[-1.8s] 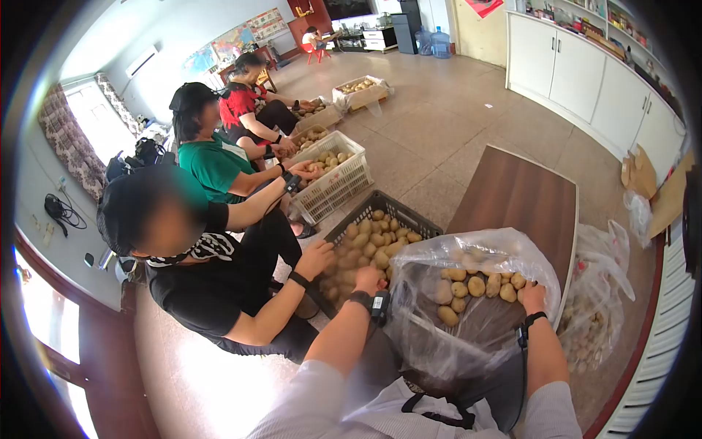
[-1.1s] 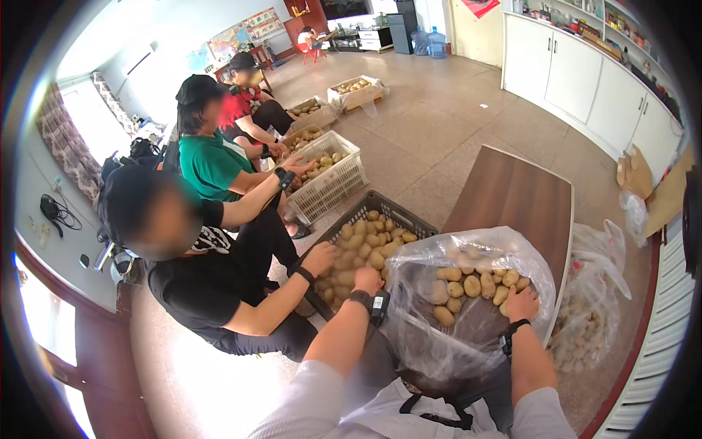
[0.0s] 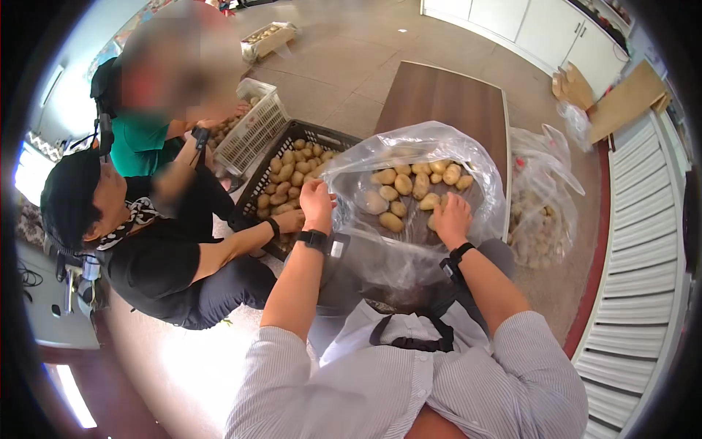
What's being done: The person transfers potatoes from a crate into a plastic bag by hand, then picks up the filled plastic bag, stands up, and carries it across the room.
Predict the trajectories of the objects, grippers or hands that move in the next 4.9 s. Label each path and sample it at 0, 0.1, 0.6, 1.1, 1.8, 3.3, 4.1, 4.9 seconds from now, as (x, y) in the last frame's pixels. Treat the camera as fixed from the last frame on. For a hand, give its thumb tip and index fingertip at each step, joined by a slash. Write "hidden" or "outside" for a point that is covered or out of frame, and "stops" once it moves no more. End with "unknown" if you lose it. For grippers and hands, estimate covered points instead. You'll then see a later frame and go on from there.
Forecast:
oval yellow potato: (435, 222) (435, 219) (425, 223) (384, 216) (335, 186) hidden hidden hidden
oval yellow potato: (429, 202) (429, 202) (429, 202) (429, 202) (429, 202) (414, 213) (336, 188) hidden
left hand: (323, 180)/(326, 179) (332, 181)/(333, 179) (355, 189)/(356, 189) (381, 194)/(388, 201) (327, 173)/(336, 175) (320, 182)/(324, 183) (346, 175)/(349, 180) (312, 201)/(308, 202)
right hand: (437, 207)/(451, 195) (434, 213)/(445, 198) (424, 229)/(427, 210) (391, 200)/(390, 213) (437, 216)/(446, 195) (409, 218)/(418, 211) (399, 208)/(405, 193) (430, 219)/(426, 210)

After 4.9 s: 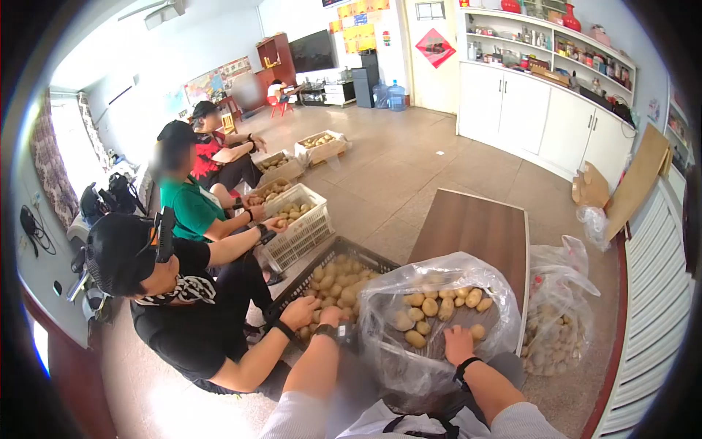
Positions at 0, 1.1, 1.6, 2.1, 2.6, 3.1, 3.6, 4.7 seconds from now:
small yellow potato: hidden (411, 329) (408, 330) (386, 313) (346, 302) hidden hidden hidden
round yellow potato: (477, 331) (477, 331) (477, 331) (468, 333) (459, 335) (450, 336) (443, 339) (377, 315)
left hand: (347, 312)/(342, 312) (409, 318)/(413, 323) (408, 315)/(410, 321) (384, 300)/(388, 305) (351, 303)/(350, 304) (330, 297)/(335, 298) (336, 309)/(335, 308) (383, 302)/(387, 310)
right hand: (450, 337)/(447, 330) (407, 326)/(409, 324) (412, 327)/(414, 320) (467, 334)/(475, 321) (457, 343)/(461, 328) (447, 336)/(454, 324) (449, 326)/(444, 332) (402, 310)/(398, 316)

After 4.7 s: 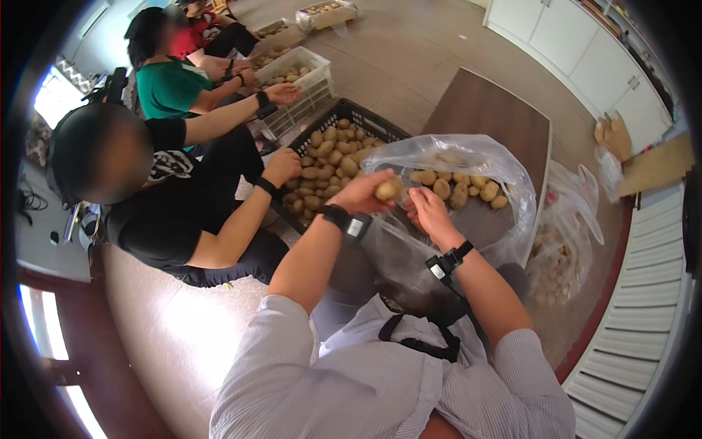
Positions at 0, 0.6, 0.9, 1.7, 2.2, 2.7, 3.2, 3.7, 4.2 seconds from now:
round yellow potato: (387, 190) (334, 180) hidden hidden hidden hidden hidden hidden hidden
long yellow potato: (421, 222) (421, 222) (421, 222) hidden hidden (420, 215) (456, 215) (456, 214) (442, 221)
left hand: (394, 174)/(398, 184) (328, 167)/(330, 170) (340, 161)/(343, 165) (394, 198)/(394, 194) (393, 197)/(397, 193) (382, 198)/(385, 194) (401, 183)/(398, 183) (414, 195)/(411, 198) (419, 196)/(416, 200)
right hand: (415, 187)/(408, 195) (426, 222)/(436, 201) (420, 216)/(422, 192) (413, 211)/(413, 182) (410, 213)/(408, 193) (429, 222)/(426, 204) (442, 233)/(453, 217) (444, 240)/(447, 225) (441, 220)/(445, 210)

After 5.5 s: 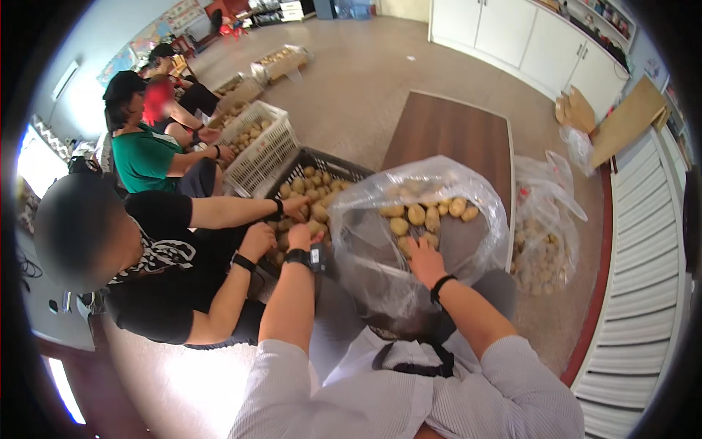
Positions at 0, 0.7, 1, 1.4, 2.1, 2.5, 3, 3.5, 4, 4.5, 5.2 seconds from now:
large oblong potato: (407, 246) (407, 242) (375, 234) (337, 223) hidden hidden hidden hidden hidden hidden hidden
left hand: (316, 233)/(306, 232) (353, 215)/(355, 218) (368, 218)/(377, 221) (331, 212)/(335, 213) (323, 233)/(317, 230) (321, 217)/(323, 215) (312, 226)/(317, 227) (339, 222)/(344, 224) (388, 215)/(389, 216) (385, 195)/(380, 187) (380, 197)/(374, 192)
right hand: (412, 258)/(411, 237) (411, 236)/(406, 240) (385, 223)/(379, 240) (405, 266)/(422, 258) (422, 269)/(429, 268) (428, 258)/(433, 258) (425, 262)/(428, 258) (423, 278)/(424, 277) (422, 224)/(430, 227) (447, 170)/(459, 157) (427, 201)/(430, 181)

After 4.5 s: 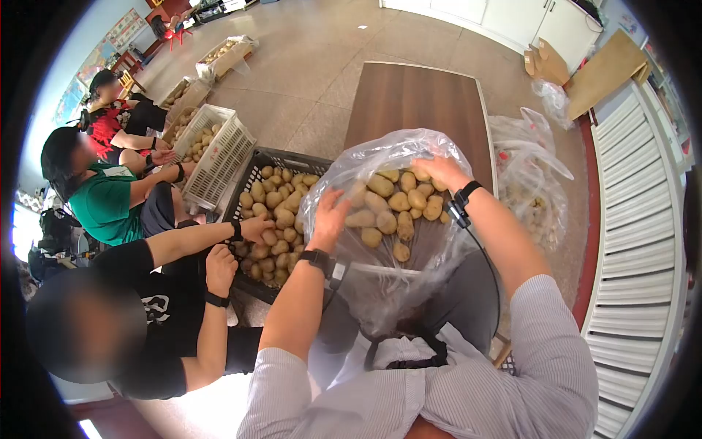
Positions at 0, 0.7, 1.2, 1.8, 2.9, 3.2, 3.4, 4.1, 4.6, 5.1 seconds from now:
small brownish potato: (401, 251) (401, 251) hidden hidden (334, 227) (294, 229) hidden hidden hidden hidden
oval tan potato: (405, 227) (405, 227) (405, 227) (405, 227) (405, 229) (406, 228) (406, 226) (417, 236) (372, 226) (341, 236)
left hand: (348, 198)/(342, 188) (343, 198)/(337, 191) (334, 208)/(333, 208) (345, 225)/(347, 223) (326, 218)/(333, 218) (285, 218)/(293, 217) (279, 222)/(288, 228) (295, 226)/(290, 227) (332, 223)/(338, 222) (329, 227)/(335, 227)
right hand: (415, 160)/(428, 140) (396, 197)/(397, 174) (386, 263)/(384, 239) (399, 263)/(397, 254) (393, 248)/(393, 229) (402, 251)/(400, 231) (403, 249)/(402, 229) (410, 248)/(415, 236) (371, 228)/(372, 229) (365, 240)/(367, 231)

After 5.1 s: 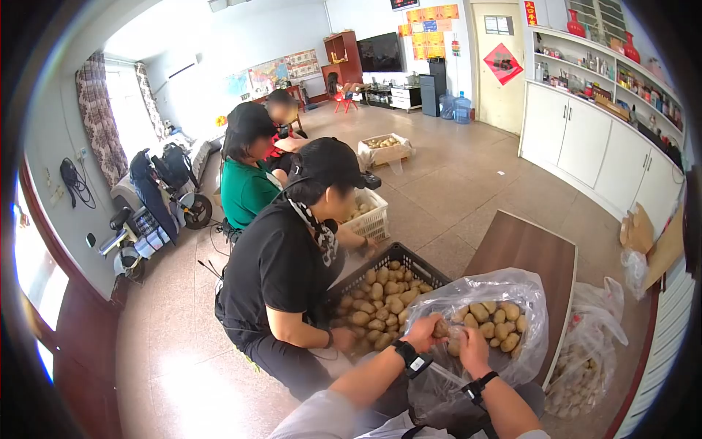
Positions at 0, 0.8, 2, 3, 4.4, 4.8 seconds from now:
small yellow potato: (510, 342) (510, 337) (503, 356) (440, 330) hidden hidden
round yellow potato: hidden hidden (488, 357) (488, 357) (473, 357) (436, 328)
left hand: (441, 314)/(444, 317) (396, 312)/(394, 309) (393, 302)/(396, 307) (442, 315)/(444, 323) (405, 303)/(407, 304) (434, 310)/(440, 318)
right hand: (462, 333)/(465, 329) (493, 346)/(498, 332) (493, 359)/(503, 350) (442, 327)/(445, 322) (476, 346)/(476, 344) (434, 333)/(443, 317)

